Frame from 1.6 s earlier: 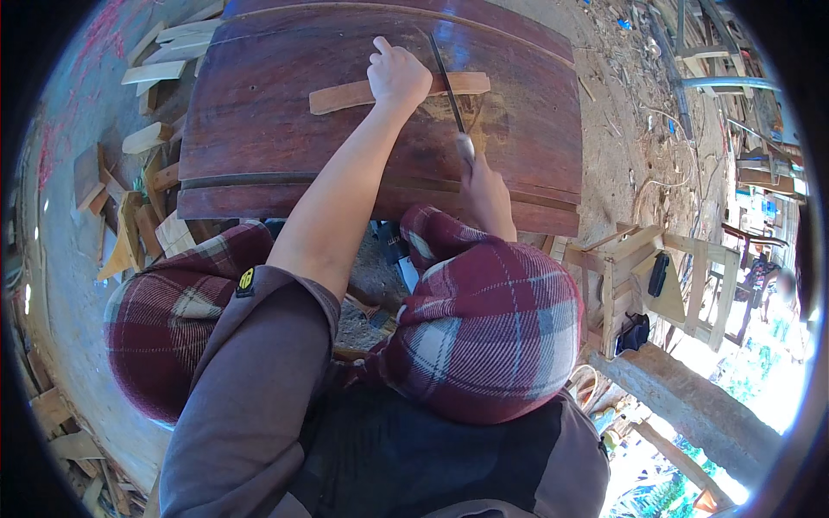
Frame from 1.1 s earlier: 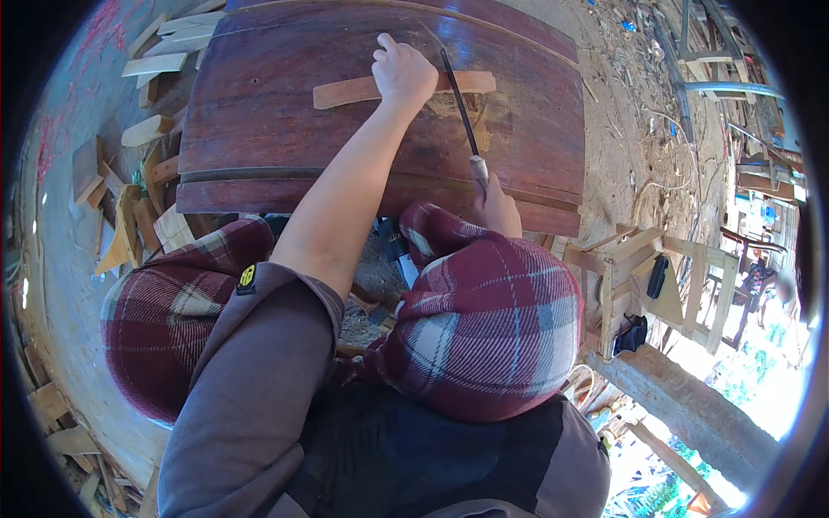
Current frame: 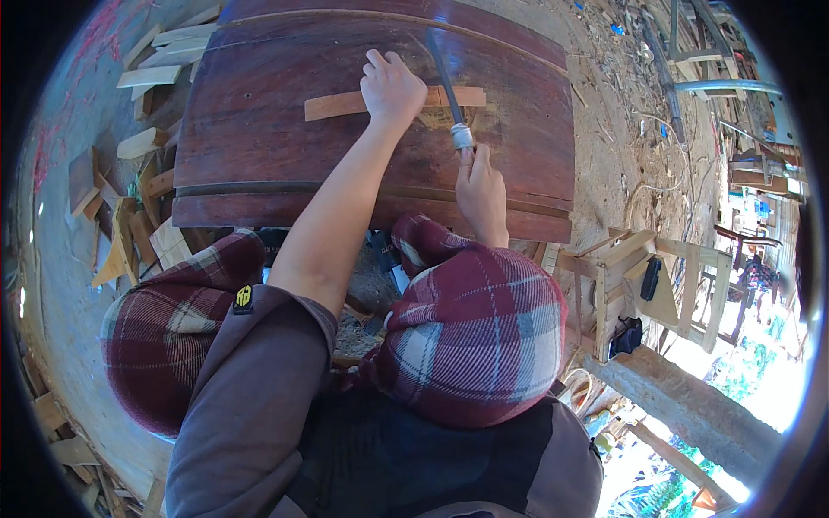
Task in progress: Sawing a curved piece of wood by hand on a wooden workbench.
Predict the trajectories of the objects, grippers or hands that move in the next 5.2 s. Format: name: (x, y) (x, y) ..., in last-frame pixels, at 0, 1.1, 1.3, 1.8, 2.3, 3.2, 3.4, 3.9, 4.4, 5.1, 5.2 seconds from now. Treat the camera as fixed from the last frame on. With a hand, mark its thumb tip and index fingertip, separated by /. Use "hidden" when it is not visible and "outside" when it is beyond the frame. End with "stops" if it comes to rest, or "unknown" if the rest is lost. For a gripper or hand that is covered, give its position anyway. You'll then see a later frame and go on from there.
curved piece of wood: (395, 98) (393, 89) (388, 81) (389, 76) (388, 79) (396, 84) (395, 81) (390, 82) (392, 94) (392, 84) (391, 85)
saw blade with white wrapped handle: (455, 110) (448, 131) (440, 111) (438, 92) (449, 126) (452, 114) (443, 80) (450, 117) (442, 103) (449, 118) (453, 125)
left hand: (405, 77)/(388, 66) (404, 78)/(388, 78) (404, 67)/(382, 74) (413, 84)/(383, 70) (410, 81)/(389, 67) (414, 90)/(398, 74) (409, 88)/(396, 73) (408, 88)/(394, 73) (397, 99)/(398, 83) (410, 88)/(402, 69) (410, 87)/(401, 69)
right hand: (464, 153)/(471, 159) (459, 185)/(467, 189) (448, 164)/(457, 169) (441, 131)/(450, 137) (457, 176)/(465, 181) (462, 158)/(469, 163) (449, 124)/(457, 129) (460, 163)/(467, 167) (448, 148)/(457, 155) (456, 170)/(466, 178) (462, 179)/(472, 186)

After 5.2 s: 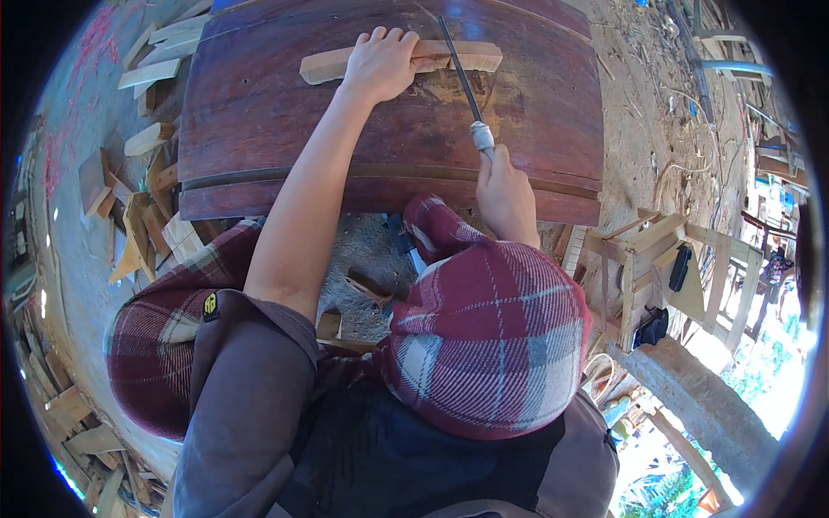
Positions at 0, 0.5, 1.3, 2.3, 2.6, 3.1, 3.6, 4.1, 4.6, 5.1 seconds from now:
saw blade with white wrapped handle: (470, 98) (462, 70) (474, 103) (455, 59) (482, 118) (473, 96) (484, 119) (453, 53) (479, 104) (459, 58)
left hand: (422, 59)/(411, 40) (431, 54)/(411, 53) (417, 47)/(406, 57) (417, 49)/(406, 60) (419, 46)/(406, 59) (421, 52)/(410, 62) (420, 47)/(408, 59) stops
right hand: (482, 157)/(494, 164) (476, 117)/(486, 125) (492, 155)/(498, 161) (469, 111)/(476, 117) (497, 174)/(502, 179) (485, 142)/(487, 152) (494, 170)/(496, 175) (467, 90)/(474, 104) (491, 153)/(493, 162) (470, 105)/(474, 114)

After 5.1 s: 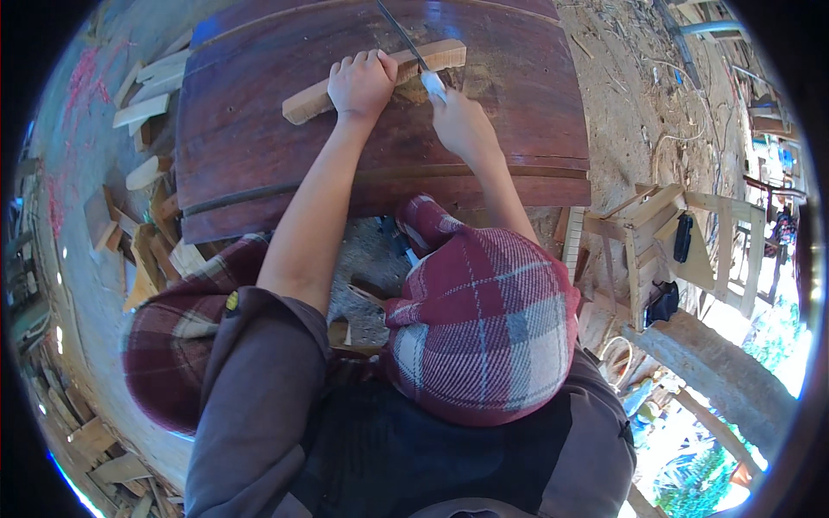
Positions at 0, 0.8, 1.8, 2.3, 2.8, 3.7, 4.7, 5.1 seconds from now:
curved piece of wood: (374, 76) (375, 80) (363, 76) (364, 79) (368, 78) (381, 84) (385, 93) (378, 82)
saw blade with white wrapped handle: (420, 61) (416, 62) (428, 97) (439, 116) (424, 95) (424, 67) (493, 64) (480, 92)
left hand: (377, 54)/(372, 68) (377, 58)/(371, 73) (369, 57)/(362, 73) (370, 54)/(360, 73) (370, 56)/(361, 77) (385, 65)/(377, 77) (392, 79)/(385, 84) (381, 53)/(367, 73)
right hand: (436, 103)/(444, 112) (432, 101)/(439, 114) (447, 141)/(452, 154) (461, 159)/(465, 168) (444, 139)/(448, 146) (437, 111)/(445, 121) (479, 116)/(477, 131) (462, 141)/(462, 141)

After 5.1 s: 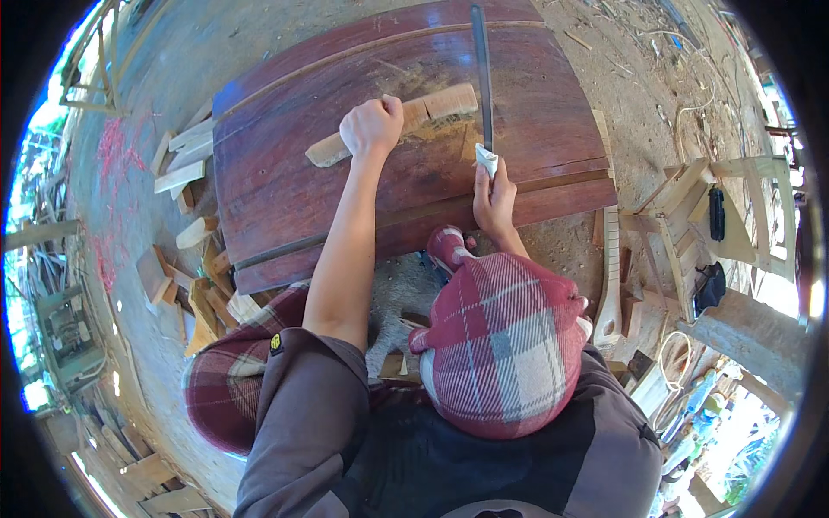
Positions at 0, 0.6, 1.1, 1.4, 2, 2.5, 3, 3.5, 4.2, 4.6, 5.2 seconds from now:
curved piece of wood: (392, 123) (355, 76) (355, 76) (361, 76) (354, 72) (362, 85) (397, 143) stops
saw blade with white wrapped handle: (487, 114) (487, 111) (482, 111) (479, 111) (478, 111) (476, 113) (475, 110) (449, 128) (467, 143) (434, 114) (441, 117)
left hand: (389, 96)/(381, 116) (317, 79)/(345, 83) (319, 80)/(351, 80) (320, 78)/(355, 83) (307, 70)/(350, 84) (339, 70)/(349, 91) (404, 120)/(392, 133) (403, 120)/(394, 131) (402, 119)/(396, 129) (402, 117)/(398, 126) (404, 110)/(395, 118)
right hand: (480, 166)/(481, 166) (481, 164)/(482, 163) (478, 164)/(480, 166) (477, 165)/(480, 168) (477, 165)/(480, 167) (476, 166)/(480, 169) (473, 165)/(480, 160) (477, 165)/(488, 163) (497, 182)/(507, 180) (463, 150)/(477, 148) (465, 162)/(479, 161)

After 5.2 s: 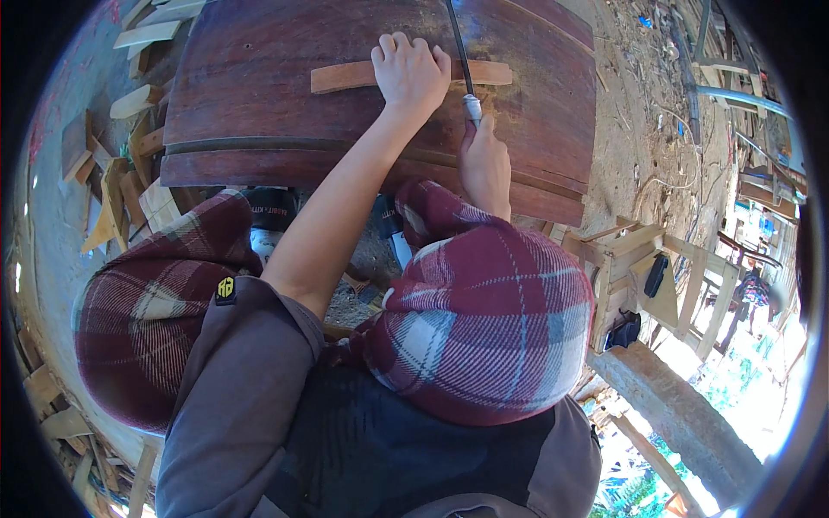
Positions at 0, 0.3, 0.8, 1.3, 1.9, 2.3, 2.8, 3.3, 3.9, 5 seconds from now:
saw blade with white wrapped handle: (466, 75) (464, 80) (477, 121) (467, 73) (469, 77) (476, 127) (476, 115) (469, 79) (468, 78) (458, 116)
left hand: (435, 49)/(418, 53) (427, 46)/(407, 41) (421, 48)/(400, 35) (421, 41)/(406, 38) (422, 40)/(406, 33) (418, 41)/(400, 33) (420, 42)/(398, 32) (423, 40)/(403, 31) (425, 46)/(405, 34) (409, 48)/(391, 36)
right hand: (468, 127)/(479, 133) (464, 135)/(475, 140) (476, 178)/(487, 180) (473, 125)/(483, 125) (471, 129)/(480, 128) (474, 182)/(483, 183) (477, 167)/(486, 169) (469, 127)/(479, 130) (469, 130)/(478, 133) (464, 172)/(472, 172)

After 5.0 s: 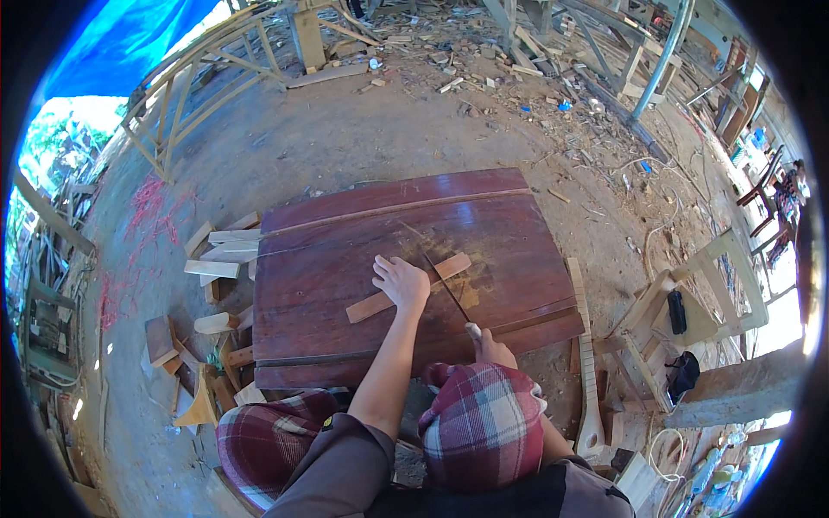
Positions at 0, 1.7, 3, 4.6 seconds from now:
saw blade with white wrapped handle: (457, 304) (455, 301) (469, 313) (457, 283)
right hand: (477, 341)/(484, 339) (473, 340)/(480, 339) (480, 350)/(491, 348) (471, 320)/(480, 320)

